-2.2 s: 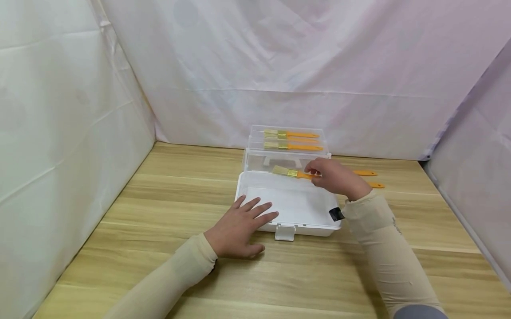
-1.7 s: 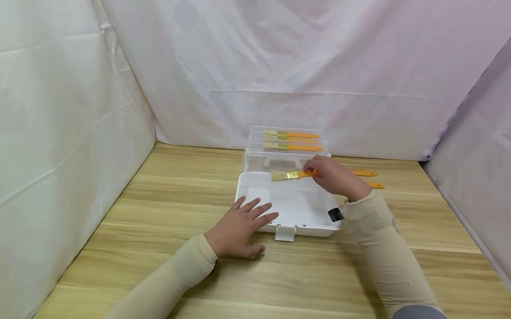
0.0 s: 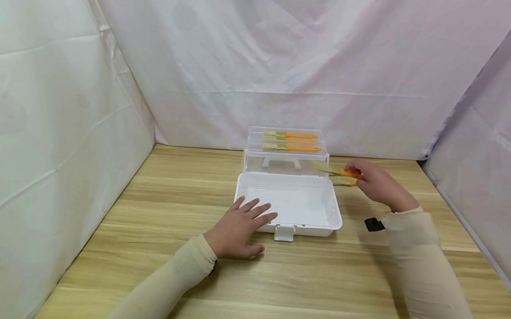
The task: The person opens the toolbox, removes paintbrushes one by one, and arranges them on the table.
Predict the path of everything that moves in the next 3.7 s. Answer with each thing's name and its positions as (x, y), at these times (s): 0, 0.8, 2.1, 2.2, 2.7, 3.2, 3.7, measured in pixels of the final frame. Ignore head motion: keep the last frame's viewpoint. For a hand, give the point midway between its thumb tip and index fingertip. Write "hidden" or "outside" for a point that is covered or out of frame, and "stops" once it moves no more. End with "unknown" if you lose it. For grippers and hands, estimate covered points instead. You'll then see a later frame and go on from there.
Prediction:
orange-handled paintbrush: (343, 173) (360, 186) (359, 194) (359, 194) (361, 194) hidden hidden
right hand: (355, 175) (372, 189) (367, 194) (366, 192) (355, 169) (325, 152) (309, 150)

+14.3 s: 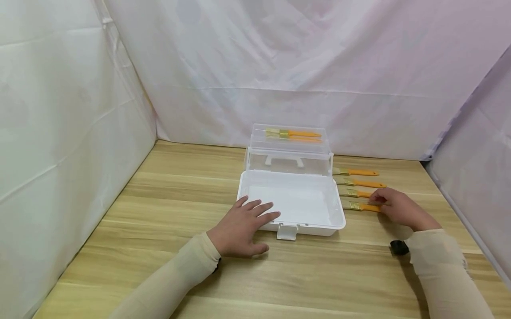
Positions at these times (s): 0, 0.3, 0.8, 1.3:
right hand: (378, 204) (376, 185) (337, 152) (309, 142)

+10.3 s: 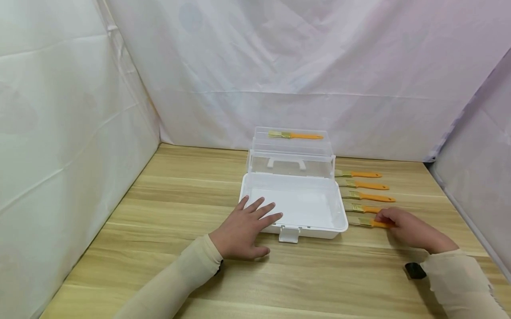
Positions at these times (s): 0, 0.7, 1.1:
right hand: (386, 227) (384, 222) (380, 191)

